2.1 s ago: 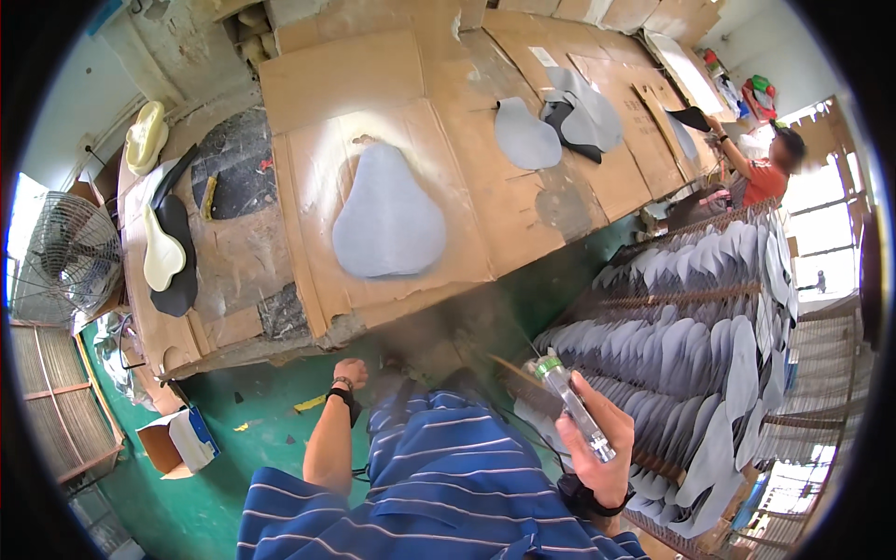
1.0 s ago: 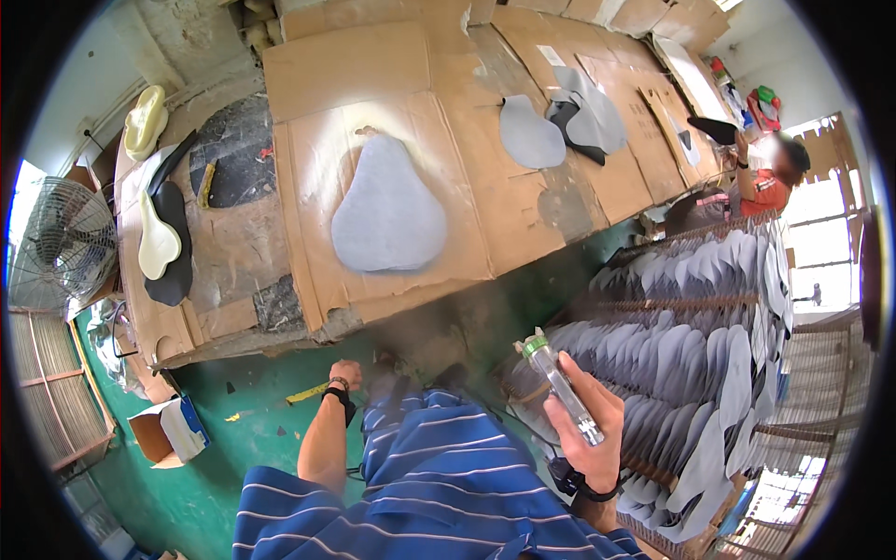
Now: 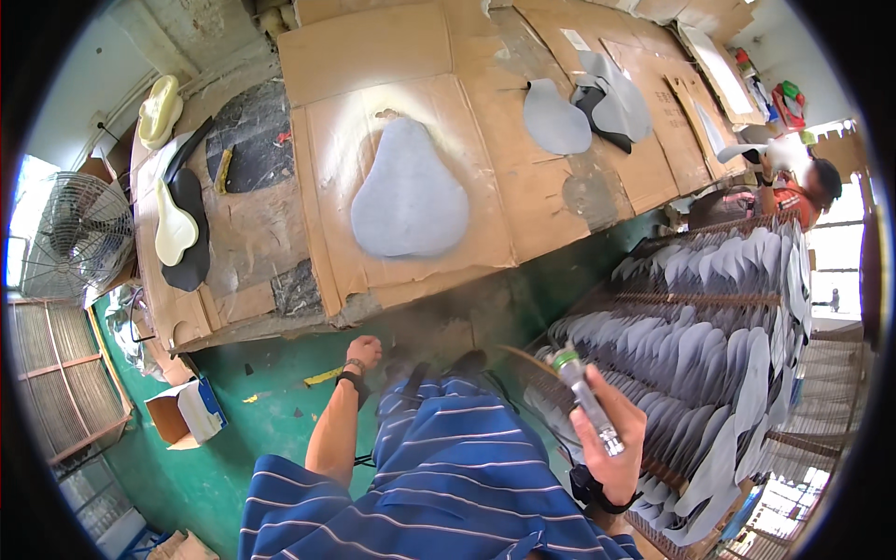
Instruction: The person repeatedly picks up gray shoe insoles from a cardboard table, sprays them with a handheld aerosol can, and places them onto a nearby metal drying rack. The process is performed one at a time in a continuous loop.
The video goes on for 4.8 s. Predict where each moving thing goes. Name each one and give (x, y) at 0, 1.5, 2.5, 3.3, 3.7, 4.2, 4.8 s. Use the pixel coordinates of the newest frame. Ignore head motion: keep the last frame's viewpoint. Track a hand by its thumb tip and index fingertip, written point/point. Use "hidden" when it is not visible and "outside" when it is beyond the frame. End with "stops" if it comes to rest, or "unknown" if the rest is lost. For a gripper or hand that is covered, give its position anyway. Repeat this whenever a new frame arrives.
metal spray gun with green collar: (587, 400) (594, 431) (605, 429) hidden hidden hidden (548, 487)
gray pear-shaped insole: (409, 196) (541, 146) (772, 329) (788, 362) stops
left hand: (377, 341)/(378, 341) (498, 99)/(485, 68) (775, 291)/(786, 270) (818, 384)/(832, 381) unknown
right hand: (573, 422)/(586, 372) (580, 453)/(613, 411) (589, 446)/(618, 424) (577, 460)/(590, 443) (555, 488)/(568, 473) (554, 508)/(553, 495) (542, 497)/(558, 476)

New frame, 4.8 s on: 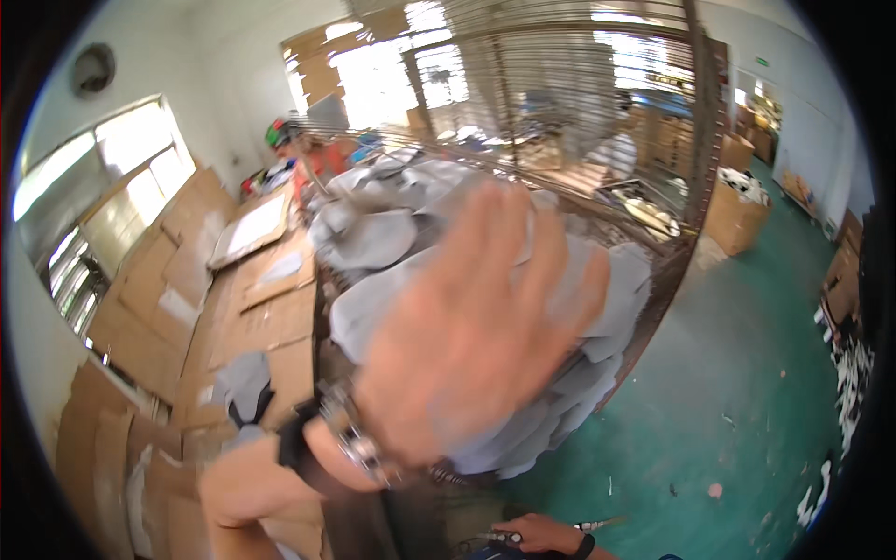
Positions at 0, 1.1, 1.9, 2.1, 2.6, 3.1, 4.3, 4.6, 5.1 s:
metal spray gun with green collar: (501, 538) outside outside outside outside outside outside outside outside
gray pear-shaped insole: outside outside outside outside outside outside outside outside (241, 552)
hinged wire grid shelf: (469, 231) (250, 397) stops
left hand: (533, 309)/(592, 250) outside outside outside outside outside outside outside (219, 558)/(214, 558)
right hand: (513, 543)/(490, 528) outside outside outside outside/(250, 558) outside outside outside outside/(336, 558)

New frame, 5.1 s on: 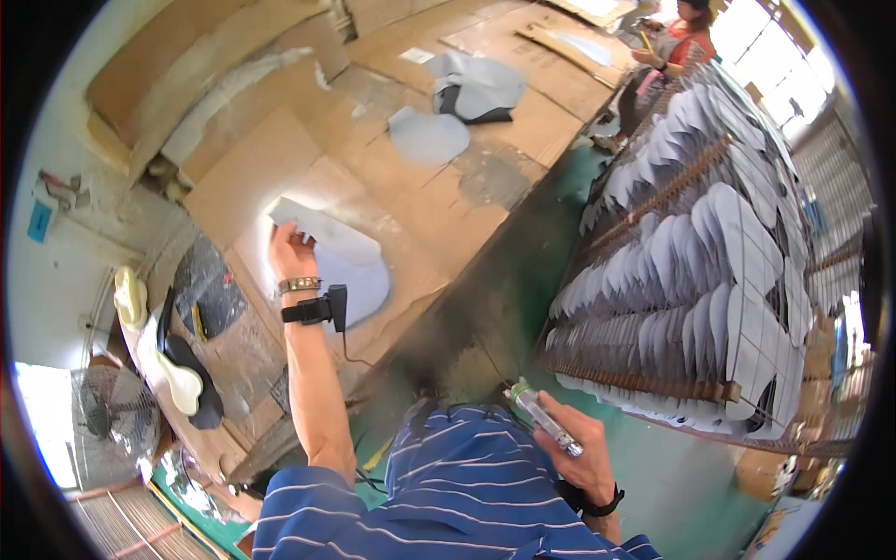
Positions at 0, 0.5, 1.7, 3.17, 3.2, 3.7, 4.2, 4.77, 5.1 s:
metal spray gun with green collar: (543, 419) (572, 421) (607, 427) (456, 388) (456, 388) (470, 383) (448, 379) stops
gray pear-shaped insole: (329, 235) (655, 128) (830, 411) hidden hidden hidden hidden hidden hidden
gray pear-shaped insole: (357, 290) hidden hidden (338, 274) (338, 273) (350, 271) stops
left hand: (292, 225)/(284, 220) outside (807, 324)/(806, 318) (322, 303)/(301, 300) (318, 293)/(292, 288) (333, 289)/(309, 288) (330, 291)/(313, 287) (330, 284)/(312, 279) (341, 289)/(324, 286)
right hand: (537, 435)/(545, 393) (571, 445)/(584, 396) (598, 445)/(621, 406) (461, 404)/(447, 361) (460, 405)/(445, 362) (468, 400)/(464, 358) (449, 397)/(440, 357) (441, 398)/(435, 358) (444, 401)/(436, 363)

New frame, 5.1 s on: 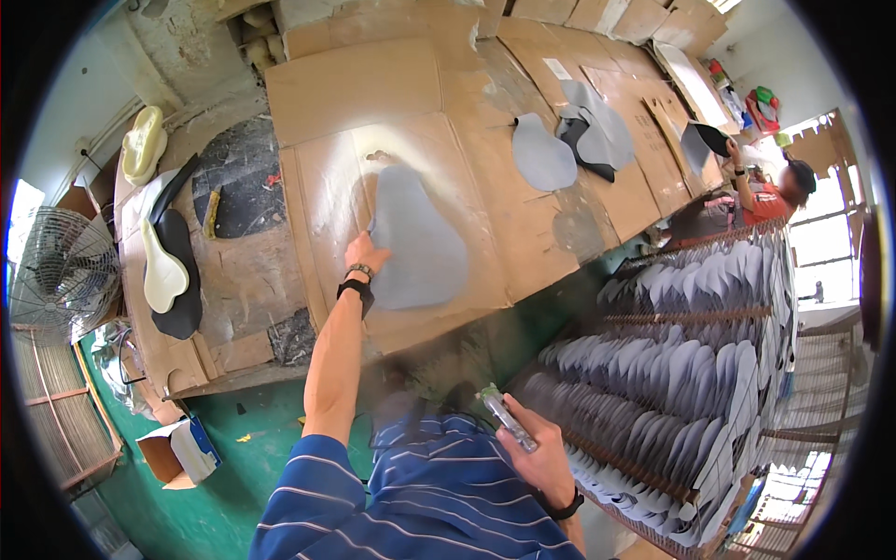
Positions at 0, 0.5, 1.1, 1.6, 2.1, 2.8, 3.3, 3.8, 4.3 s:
metal spray gun with green collar: (507, 417) (505, 413) (531, 420) (564, 432) (550, 446) (586, 444) (559, 460) (582, 453) (594, 462)
gray pear-shaped insole: (417, 244) (404, 249) (408, 249) (409, 261) stops
left hand: (387, 254)/(367, 240) (372, 259)/(350, 233) (377, 261)/(386, 241) (342, 280)/(335, 263) (341, 370)/(339, 362) (360, 406)/(359, 400) (360, 402)/(361, 397) (363, 405)/(363, 399) (365, 387)/(364, 382)
right hand: (501, 436)/(508, 398) (500, 432)/(505, 391) (524, 437)/(534, 396) (558, 446)/(568, 404) (544, 460)/(549, 420) (574, 456)/(591, 416) (554, 474)/(561, 434) (574, 466)/(585, 426) (581, 478)/(599, 437)

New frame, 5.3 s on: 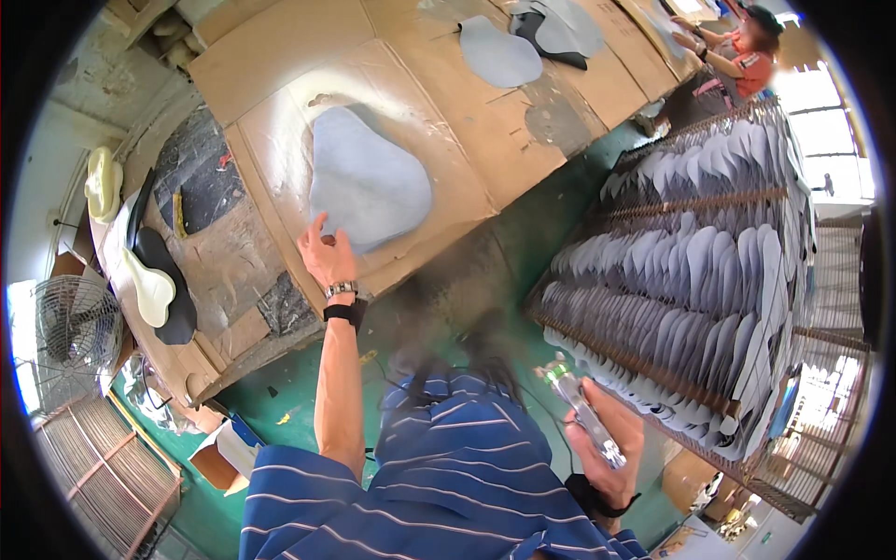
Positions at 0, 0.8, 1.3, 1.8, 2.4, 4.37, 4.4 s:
metal spray gun with green collar: (584, 412) (605, 418) (624, 417) (630, 421) (628, 383) (660, 365) (669, 372)
gray pear-shaped insole: (367, 182) (753, 104) (846, 330) (781, 348) stops
metal drying rack: (679, 273) (679, 273) (679, 273) (679, 273) (679, 273) (704, 287) (710, 305)
left hand: (339, 235)/(322, 215) outside unknown
right hand: (570, 430)/(587, 383) (596, 437)/(623, 396) (609, 435)/(638, 400) (615, 438)/(647, 404) (649, 401)/(695, 374) (717, 472)/(712, 467) (715, 474)/(710, 469)

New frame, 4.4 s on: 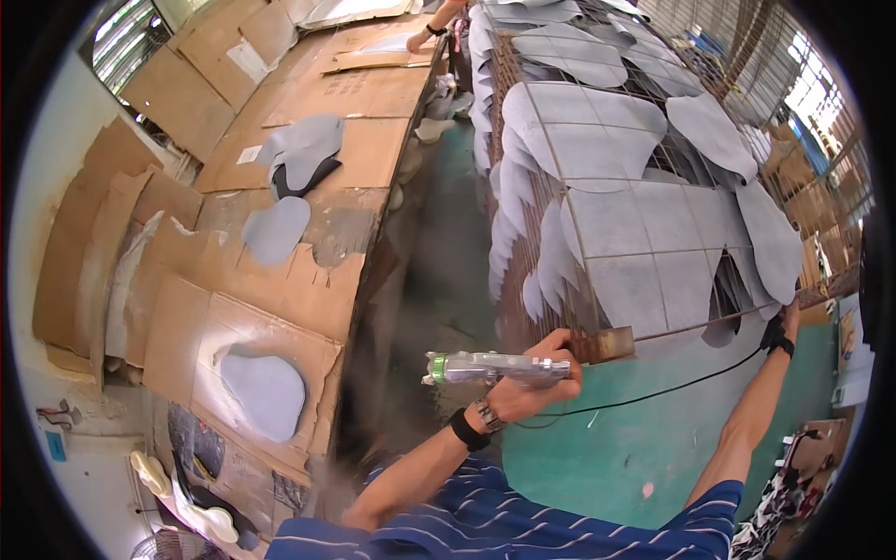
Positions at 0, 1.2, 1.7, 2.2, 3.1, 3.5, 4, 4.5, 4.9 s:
metal spray gun with green collar: (496, 368) (501, 399) (389, 381) (298, 398) (301, 437) (287, 402) (321, 470) (279, 479) (308, 496)
metal drying rack: (619, 182) (607, 233) (588, 246) (601, 211) (371, 278) stops
left hand: (581, 394)/(572, 385) (562, 401)/(565, 386) (487, 371)/(490, 373) (360, 425)/(405, 419) (336, 483)/(344, 450) (357, 475)/(342, 438) (368, 479)/(375, 480) (370, 479)/(380, 482) (362, 476)/(368, 477)
right hand: (793, 286)/(784, 288) (793, 296)/(784, 297) (778, 324)/(769, 323) (779, 308)/(770, 308) (340, 485)/(331, 444) (282, 469)/(265, 429) (347, 484)/(296, 445) (301, 503)/(258, 447) (336, 517)/(278, 469)

